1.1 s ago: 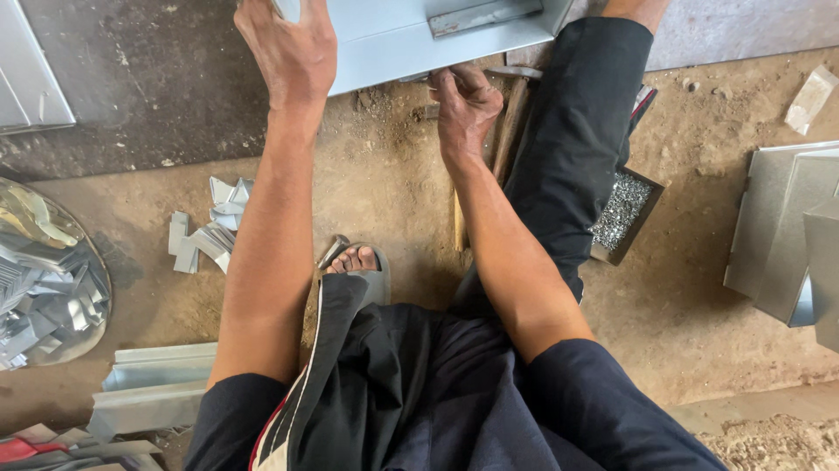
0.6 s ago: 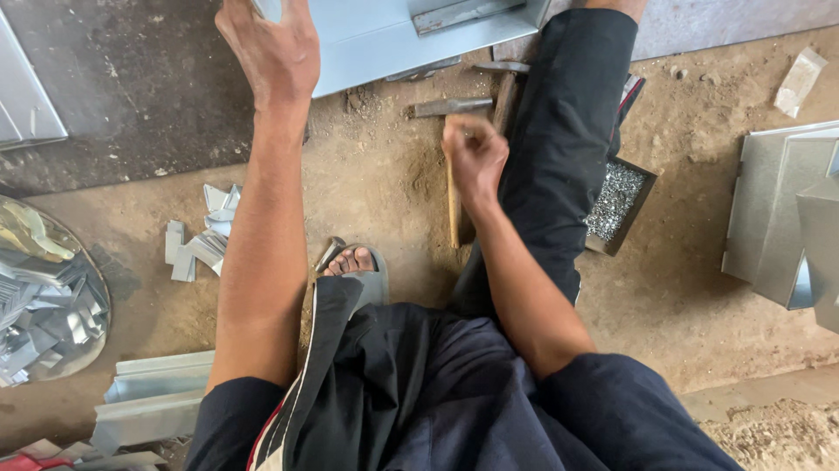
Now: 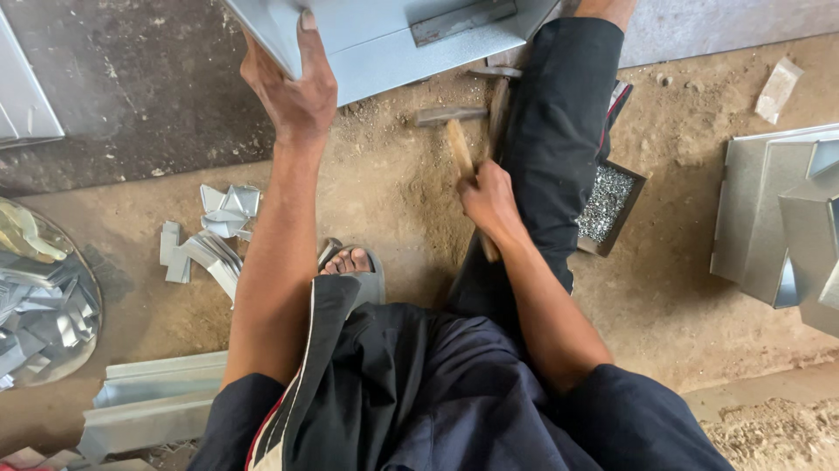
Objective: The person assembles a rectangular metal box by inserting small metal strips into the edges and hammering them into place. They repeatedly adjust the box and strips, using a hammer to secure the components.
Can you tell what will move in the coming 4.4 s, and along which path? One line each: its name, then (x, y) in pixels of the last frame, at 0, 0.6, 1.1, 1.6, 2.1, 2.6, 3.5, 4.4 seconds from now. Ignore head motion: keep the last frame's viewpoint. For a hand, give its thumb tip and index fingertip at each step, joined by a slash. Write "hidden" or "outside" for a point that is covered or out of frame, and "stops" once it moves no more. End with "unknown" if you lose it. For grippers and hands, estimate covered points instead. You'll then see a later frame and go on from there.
large sheet metal box: (393, 39) (402, 36) (404, 35) (428, 26) (439, 27) (436, 30) (418, 35) (416, 36)
wooden-handled hammer: (465, 167) (464, 114) (460, 110) (473, 123) (447, 181) (417, 181) stops
long metal strip: (463, 21) hidden hidden hidden hidden hidden (415, 126) (371, 165)
left hand: (307, 20)/(290, 2) (317, 54)/(317, 50) (319, 60)/(326, 57) (321, 56)/(314, 38) (321, 59)/(319, 48) (326, 62)/(321, 46) (318, 46)/(331, 55) (306, 53)/(314, 58)
right hand: (461, 180)/(467, 184) (473, 136)/(476, 171) (468, 139)/(475, 167) (487, 149)/(469, 182) (448, 187)/(453, 211) (471, 63)/(460, 50) (431, 80)/(408, 70) (399, 118)/(396, 105)

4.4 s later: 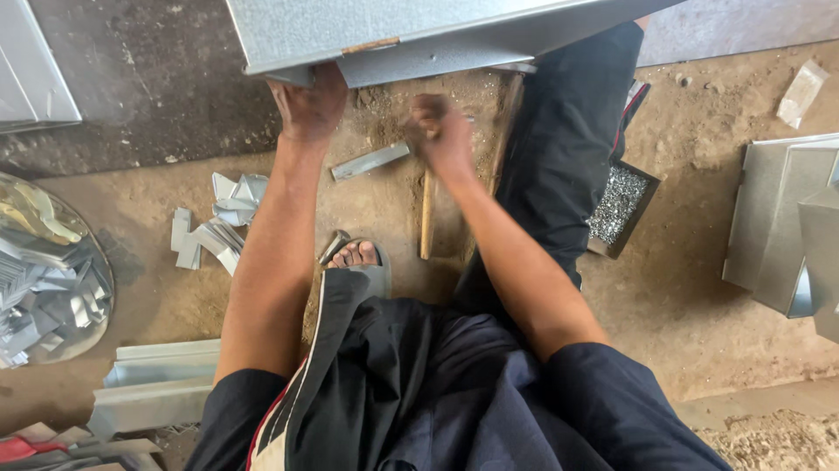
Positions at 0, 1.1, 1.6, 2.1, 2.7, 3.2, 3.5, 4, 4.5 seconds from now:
large sheet metal box: (433, 29) (451, 12) (441, 21) outside (454, 30) (464, 21) (493, 14) (513, 9) (516, 9)
wooden-handled hammer: (427, 190) (427, 190) (427, 190) (427, 190) (427, 190) (430, 171) (467, 172) (470, 111) (465, 109)
small bent metal strip: hidden hidden hidden (337, 178) (389, 110) (432, 53) (436, 51) hidden hidden
left hand: (321, 43)/(329, 48) (243, 262)/(207, 257) (239, 288)/(220, 281) (338, 198)/(322, 192) (413, 45)/(417, 48) (419, 37)/(413, 31) (423, 30)/(428, 24) (424, 31)/(425, 35) (427, 35)/(431, 28)
right hand: (413, 111)/(409, 98) (473, 43)/(502, 40) (469, 39)/(496, 34) (461, 45)/(469, 42) (457, 59)/(459, 66) (421, 180)/(437, 180) (463, 176)/(461, 182) (472, 141)/(479, 172) (468, 133)/(478, 165)

